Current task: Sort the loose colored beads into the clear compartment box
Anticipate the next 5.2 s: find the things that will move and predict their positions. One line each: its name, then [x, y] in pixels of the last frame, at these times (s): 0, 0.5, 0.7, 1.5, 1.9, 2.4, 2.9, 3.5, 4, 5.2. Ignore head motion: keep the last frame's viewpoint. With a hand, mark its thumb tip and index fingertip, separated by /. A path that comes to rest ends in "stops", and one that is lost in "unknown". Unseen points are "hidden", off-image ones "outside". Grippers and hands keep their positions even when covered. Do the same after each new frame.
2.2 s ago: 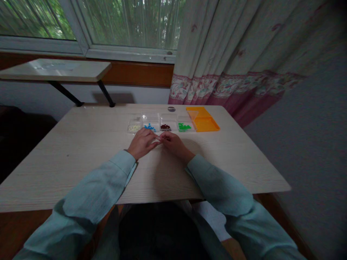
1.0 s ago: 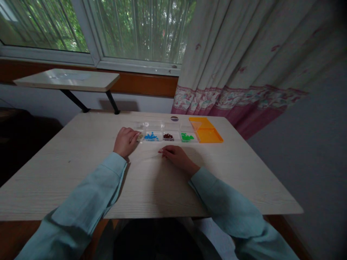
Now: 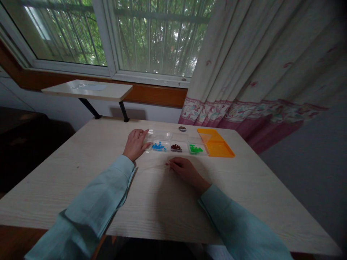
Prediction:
left hand: [151, 143]/[149, 131] [148, 144]/[151, 141] [148, 145]/[151, 139] [149, 142]/[152, 129] [159, 150]/[161, 140] [157, 149]/[160, 142] unknown
right hand: [170, 164]/[168, 168] [169, 164]/[168, 168] [169, 163]/[168, 168] [168, 143]/[166, 133] [170, 158]/[164, 148] [177, 143]/[172, 135] [186, 146]/[181, 137] [184, 158]/[177, 152] [205, 141]/[201, 134] [215, 144]/[211, 141]

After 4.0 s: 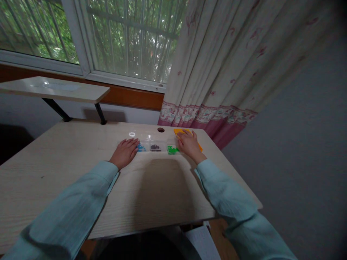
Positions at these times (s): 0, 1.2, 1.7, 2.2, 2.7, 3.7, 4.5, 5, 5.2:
orange plastic case: [188, 140] [186, 140] [188, 142] [189, 144] [190, 146] [192, 149] stops
clear box of green beads: [173, 149] [173, 149] [173, 149] [173, 149] [173, 149] [191, 145] stops
clear box of dark red beads: [156, 147] [156, 147] [156, 147] [156, 147] [156, 147] [156, 147] [180, 139] [188, 142] [192, 144]
left hand: [138, 150]/[140, 143] [137, 150]/[140, 143] [137, 150]/[140, 143] [137, 150]/[140, 143] [139, 152]/[139, 143] [136, 152]/[132, 139] [135, 151]/[132, 139] [138, 155]/[136, 141] [137, 156]/[136, 141]
right hand: [180, 140]/[177, 134] [188, 141]/[186, 139] [192, 138]/[194, 140] unknown

